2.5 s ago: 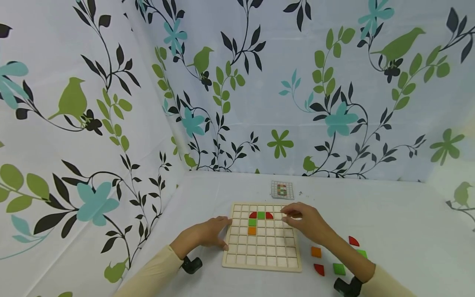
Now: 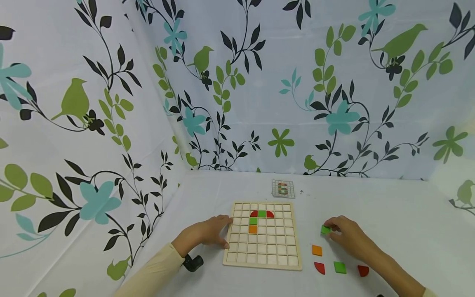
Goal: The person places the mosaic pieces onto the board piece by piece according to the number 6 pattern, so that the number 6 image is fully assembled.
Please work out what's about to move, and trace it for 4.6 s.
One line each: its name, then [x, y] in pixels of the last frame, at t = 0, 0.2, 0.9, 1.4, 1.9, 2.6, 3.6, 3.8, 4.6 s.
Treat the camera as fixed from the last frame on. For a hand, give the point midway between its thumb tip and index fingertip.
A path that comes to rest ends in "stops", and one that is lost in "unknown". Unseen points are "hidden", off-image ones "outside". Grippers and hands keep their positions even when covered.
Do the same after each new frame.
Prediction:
green square tile: [326, 230] [316, 225] [287, 223] [272, 227] [265, 230] stops
right hand: [321, 231] [311, 225] [283, 223] [267, 228] [261, 230] [258, 231] [257, 230] [263, 225] [328, 219]

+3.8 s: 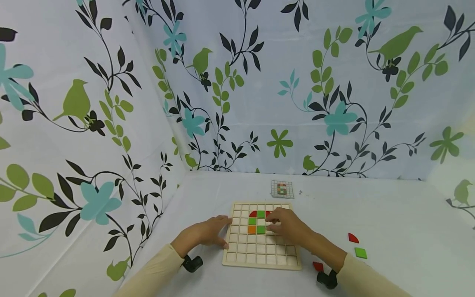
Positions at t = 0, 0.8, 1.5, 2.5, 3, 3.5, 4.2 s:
red quarter-circle tile: [353, 238] [353, 238] [353, 238] [352, 237] [346, 233] [320, 221] [286, 225]
right hand: [262, 225] [327, 218] [344, 234] [345, 235] [338, 233] [313, 222] [278, 227]

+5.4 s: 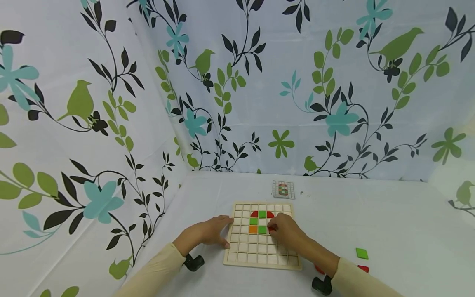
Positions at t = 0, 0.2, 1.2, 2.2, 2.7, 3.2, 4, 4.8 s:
green square tile: [362, 253] [362, 253] [362, 253] [362, 253] [362, 253] [362, 253] [362, 253] [346, 238]
right hand: [265, 231] [264, 231] [267, 224] [345, 227] [354, 246] [354, 252] [355, 253] [340, 240]

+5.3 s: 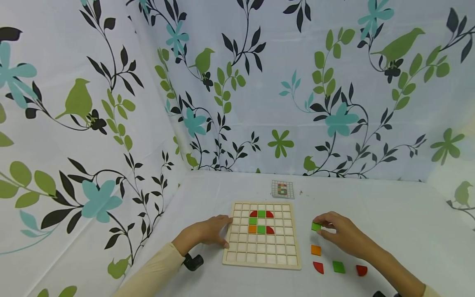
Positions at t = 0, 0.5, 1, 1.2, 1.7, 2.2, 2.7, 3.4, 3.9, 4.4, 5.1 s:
green square tile: [316, 227] [292, 232] [278, 239] [277, 238] [275, 238] [272, 239] stops
right hand: [310, 228] [287, 232] [271, 239] [270, 240] [269, 241] [266, 241] [265, 240] [305, 222] [314, 241] [313, 244] [311, 249]

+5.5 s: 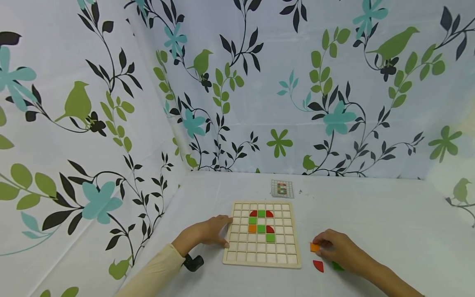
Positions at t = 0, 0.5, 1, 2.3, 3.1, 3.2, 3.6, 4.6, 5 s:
orange square tile: [315, 247] [309, 240] [291, 234] [257, 238] [252, 238] stops
right hand: [309, 248] [304, 241] [287, 234] [253, 238] [247, 239] [247, 240] [247, 242] [276, 219] [320, 221]

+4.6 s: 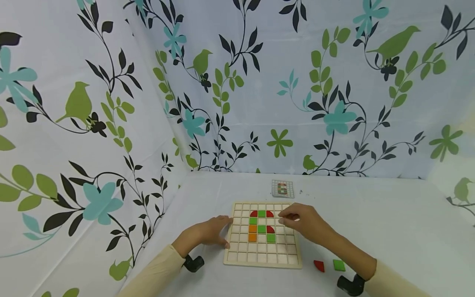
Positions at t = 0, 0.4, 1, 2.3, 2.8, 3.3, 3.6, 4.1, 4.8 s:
red quarter-circle tile: [363, 267] [363, 267] [363, 267] [363, 267] [358, 261] [331, 244] [309, 242] [286, 247] [275, 247]
right hand: [276, 219] [320, 222] [356, 262] [354, 267] [350, 261] [322, 246] [302, 244] [278, 250] [269, 251]

